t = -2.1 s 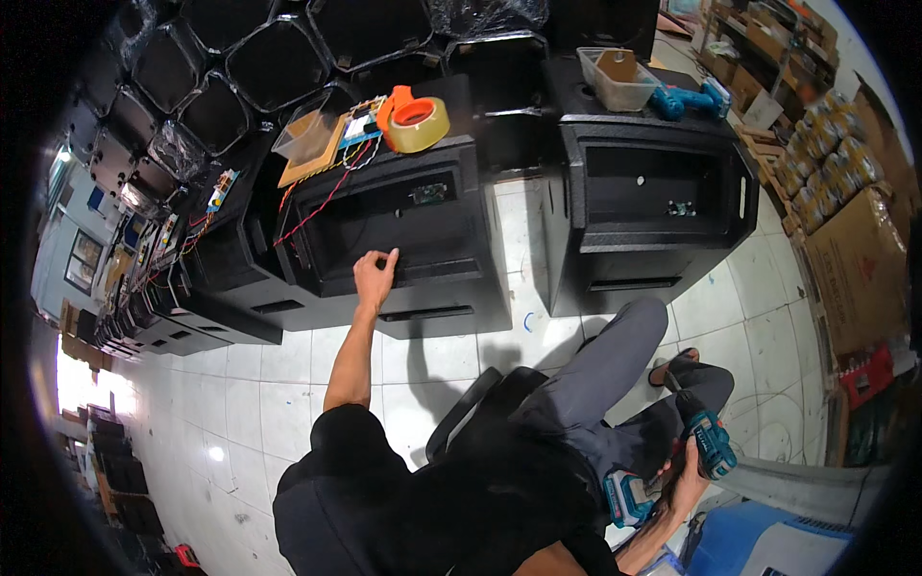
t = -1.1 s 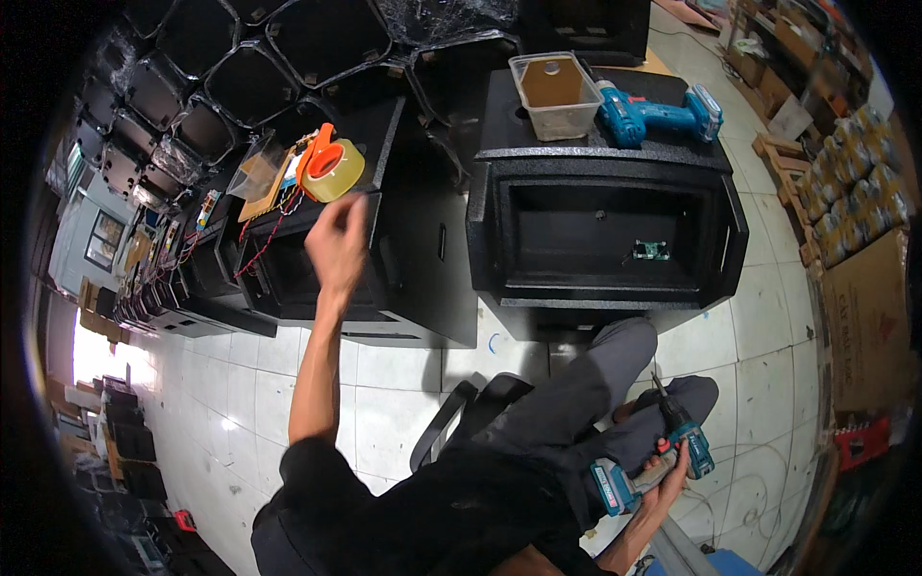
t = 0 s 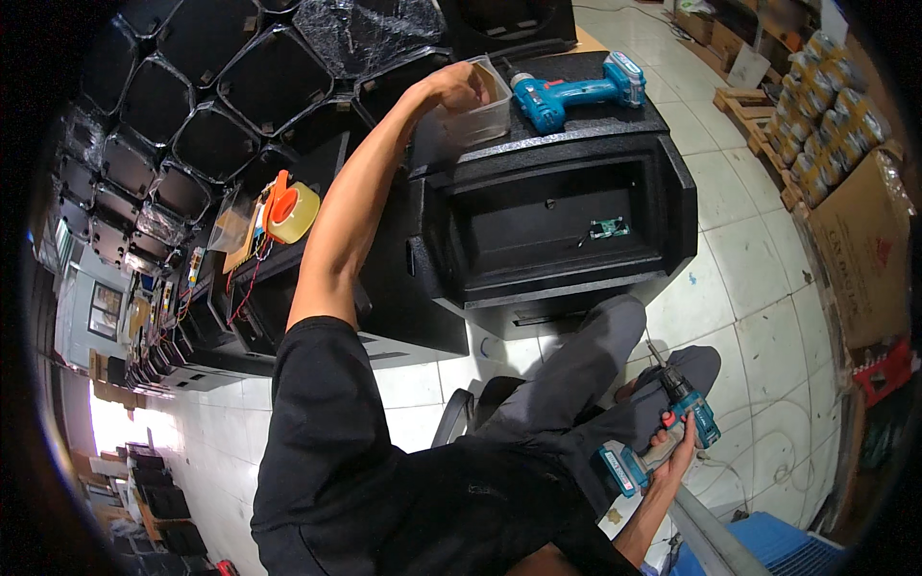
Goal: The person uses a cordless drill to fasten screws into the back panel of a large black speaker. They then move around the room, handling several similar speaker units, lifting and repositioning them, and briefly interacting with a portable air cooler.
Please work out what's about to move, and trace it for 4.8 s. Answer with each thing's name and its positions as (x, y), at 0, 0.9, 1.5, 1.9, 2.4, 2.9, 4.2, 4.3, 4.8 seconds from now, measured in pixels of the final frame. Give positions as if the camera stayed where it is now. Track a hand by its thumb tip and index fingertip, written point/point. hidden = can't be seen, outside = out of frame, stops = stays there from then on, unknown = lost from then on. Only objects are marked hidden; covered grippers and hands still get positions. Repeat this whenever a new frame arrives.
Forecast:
teal and grey cordless drill: (674, 428) (629, 425) (629, 422) (633, 423) (662, 430) (675, 423) (666, 385) (666, 383) (648, 262)
small green circuit board: (608, 228) (608, 228) (608, 228) (608, 228) (614, 227) (591, 214) (590, 197) (589, 197) (589, 186)
small black screw: hidden (564, 291) (563, 284) (574, 285) (638, 289) (654, 287) (633, 236) (634, 233) hidden
left hand: (474, 103)/(482, 99) (552, 275)/(561, 273) (550, 279)/(559, 274) (564, 281)/(573, 270) (610, 239)/(605, 221) (591, 220)/(574, 212) (583, 203)/(574, 199) (584, 204)/(573, 200) (590, 194)/(577, 189)
right hand: (694, 415)/(680, 415) (639, 432)/(627, 403) (638, 426)/(633, 397) (638, 428)/(637, 397) (674, 435)/(661, 412) (689, 423)/(674, 405) (679, 381)/(667, 361) (681, 376)/(666, 357) (654, 242)/(649, 243)

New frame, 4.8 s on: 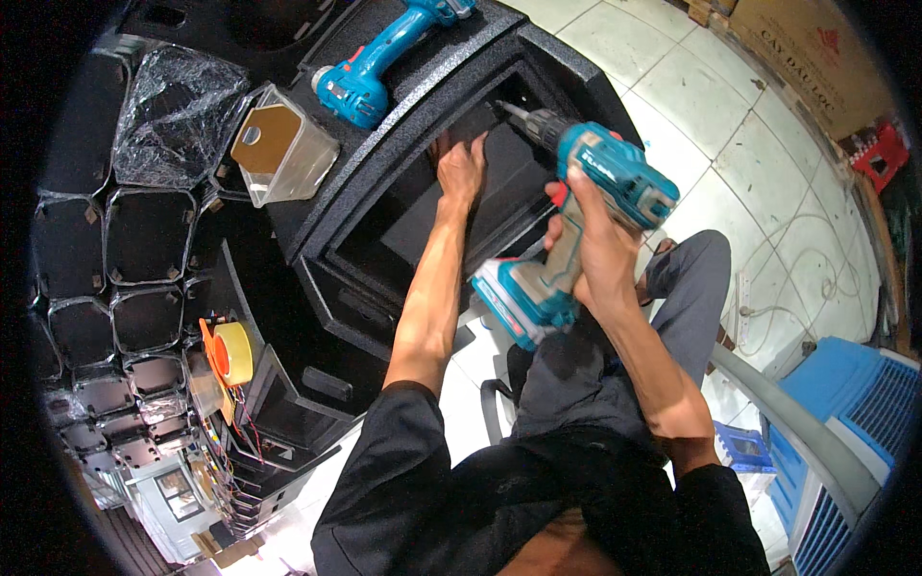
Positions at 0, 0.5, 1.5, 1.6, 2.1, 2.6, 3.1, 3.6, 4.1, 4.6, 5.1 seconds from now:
teal and grey cordless drill: (583, 202) (585, 196) (596, 216) (594, 213) (593, 213) (597, 219) (595, 222) (589, 216) (575, 190) (567, 178) (565, 179)
small green circuit board: (477, 127) (489, 124) (495, 119) (497, 119) (501, 125) (496, 124) (498, 127) (489, 131) (492, 125) (489, 121) (494, 128)
left hand: (482, 135)/(465, 137) (486, 145)/(478, 124) (497, 122)/(484, 121) (493, 122)/(481, 122) (497, 126)/(482, 126) (488, 132)/(476, 121) (498, 136)/(483, 125) (496, 145)/(479, 135) (486, 146)/(482, 128) (480, 148)/(479, 129) (483, 153)/(485, 129)
right hand: (578, 177)/(573, 174) (578, 170)/(576, 167) (590, 192)/(585, 190) (585, 188)/(582, 186) (586, 193)/(580, 191) (590, 198)/(584, 195) (589, 203)/(583, 198) (583, 194)/(578, 193) (568, 166)/(567, 165) (556, 154)/(552, 157) (555, 156)/(555, 154)

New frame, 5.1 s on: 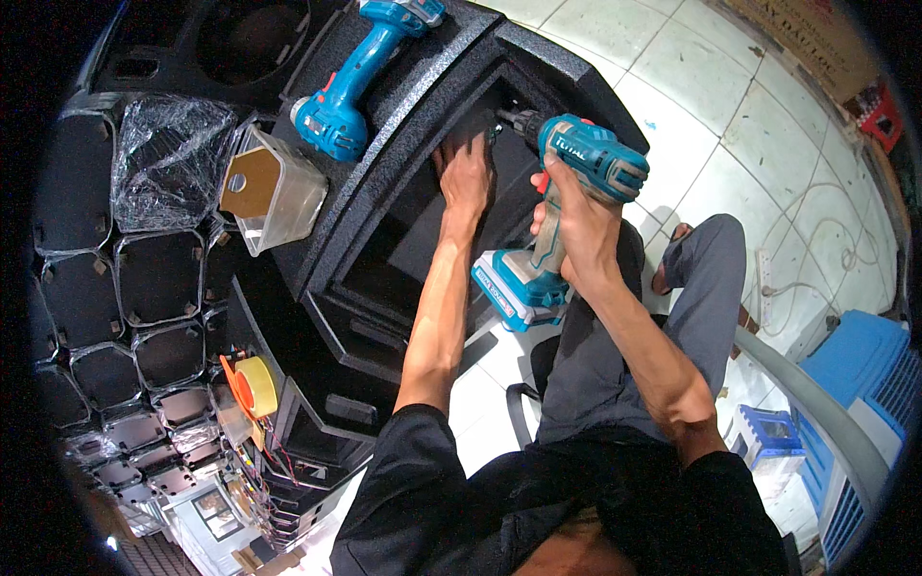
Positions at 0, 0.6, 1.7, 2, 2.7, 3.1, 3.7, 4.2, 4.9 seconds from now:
teal and grey cordless drill: (566, 187) (561, 184) (550, 180) (549, 179) (548, 175) (541, 170) (618, 236) (694, 341) (640, 333)
small green circuit board: (488, 132) (490, 133) (491, 125) (491, 126) (496, 126) (496, 131) (485, 132) (467, 152) (467, 152)
left hand: (481, 160)/(480, 135) (487, 159)/(484, 137) (493, 147)/(491, 129) (492, 145)/(490, 127) (493, 154)/(493, 134) (492, 151)/(491, 131) (491, 163)/(484, 134) (328, 171)/(321, 160) (346, 87)/(332, 74)
right hand: (551, 164)/(553, 160) (544, 161)/(547, 159) (530, 147)/(538, 151) (532, 145)/(539, 147) (524, 139)/(535, 150) (516, 140)/(526, 148) (604, 213)/(620, 185) (697, 325)/(684, 320) (645, 344)/(639, 322)

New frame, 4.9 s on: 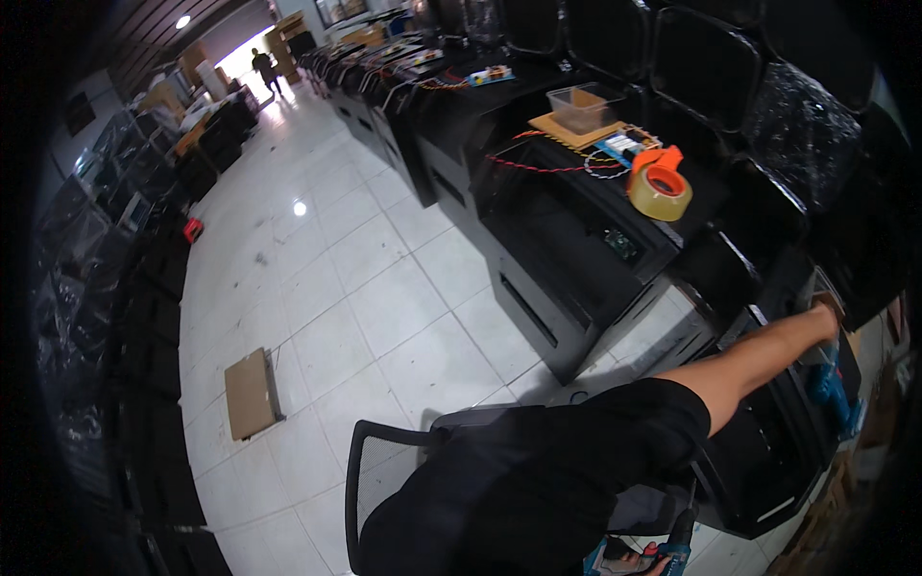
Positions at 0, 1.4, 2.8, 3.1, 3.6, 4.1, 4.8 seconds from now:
teal and grey cordless drill: (666, 553) (615, 563) (502, 539) (499, 512) (477, 459) (467, 431) (513, 416)
small black screw: hidden (712, 476) (619, 485) (611, 441) (568, 372) (563, 332) (572, 322)
left hand: (825, 353)/(833, 339) (722, 470)/(718, 467) (628, 476)/(622, 485) (616, 433)/(614, 441) (573, 363)/(576, 376) (528, 262)/(540, 256) (518, 181)/(513, 185)
right hand: (671, 559)/(663, 549) (626, 556)/(629, 547) (508, 547)/(522, 538) (507, 518)/(522, 507) (483, 465)/(499, 453) (477, 444)/(490, 418) (515, 431)/(523, 404)

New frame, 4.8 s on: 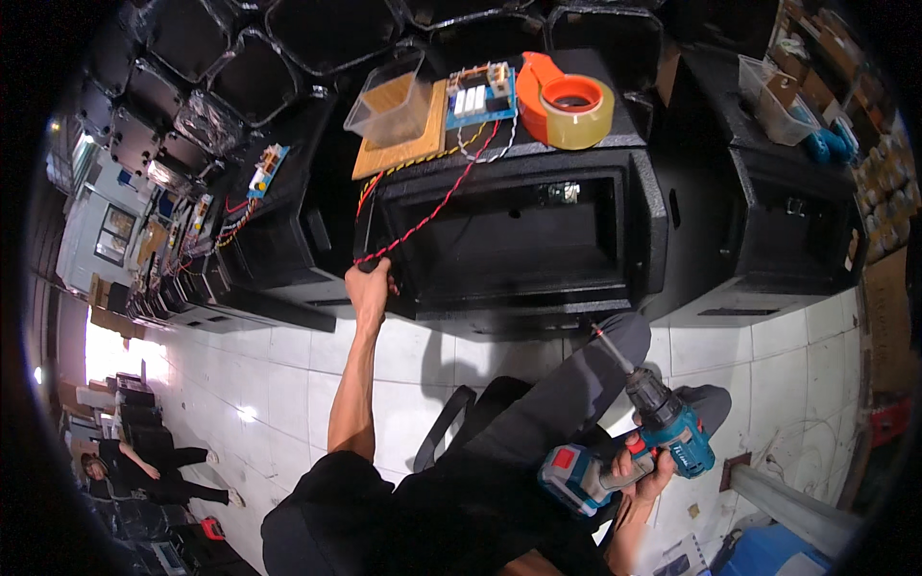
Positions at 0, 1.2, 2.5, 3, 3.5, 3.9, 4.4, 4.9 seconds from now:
teal and grey cordless drill: (651, 446) (649, 438) (590, 426) (593, 421) (598, 427) (621, 433) (705, 443) (796, 400)
small black screw: (594, 327) (594, 313) (553, 264) (551, 256) (555, 258) (578, 272) (673, 298) (795, 260)
left hand: (384, 261)/(384, 269) (355, 225)/(347, 235) (393, 236)/(370, 227) (373, 227)/(339, 219) (368, 226)/(346, 225) (342, 213)/(330, 218) (340, 214)/(323, 216) (340, 223)/(330, 227)
right hand: (672, 455)/(641, 427) (662, 451)/(641, 416) (576, 426)/(585, 395) (585, 429)/(591, 397) (589, 434)/(599, 398) (615, 442)/(613, 407) (707, 458)/(703, 417) (807, 400)/(795, 378)

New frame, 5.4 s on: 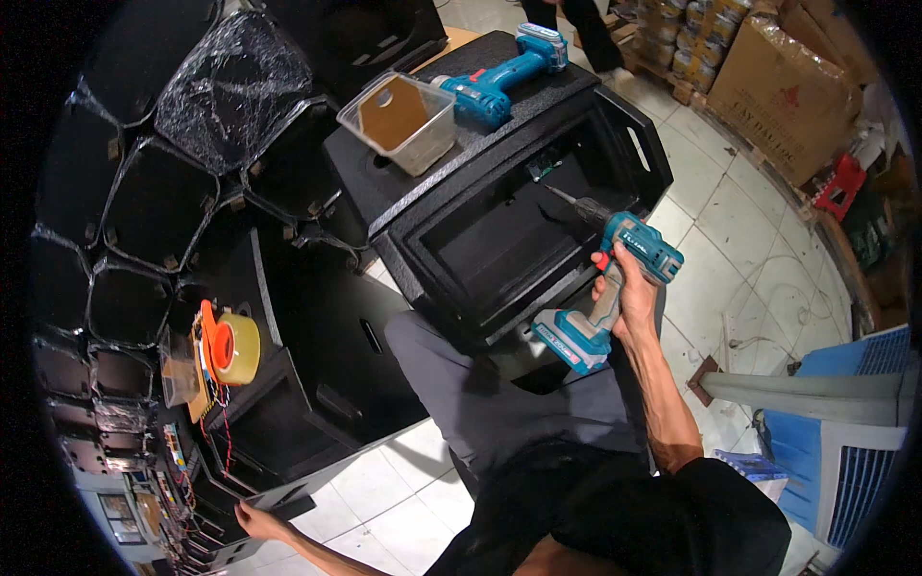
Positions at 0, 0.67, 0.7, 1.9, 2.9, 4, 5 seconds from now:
teal and grey cordless drill: (619, 268) (602, 239) (602, 238) (597, 228) (585, 226) stops
left hand: (238, 502)/(238, 507) (508, 199)/(495, 185) (511, 195)/(497, 180) (518, 196)/(512, 196) (522, 200)/(519, 179) (521, 193)/(521, 179) (495, 255)/(493, 229)
right hand: (619, 247)/(615, 243) (597, 222)/(593, 221) (596, 222)/(593, 220) (590, 212)/(587, 216) (575, 206)/(576, 216) (575, 204)/(577, 213) (575, 198)/(573, 208)

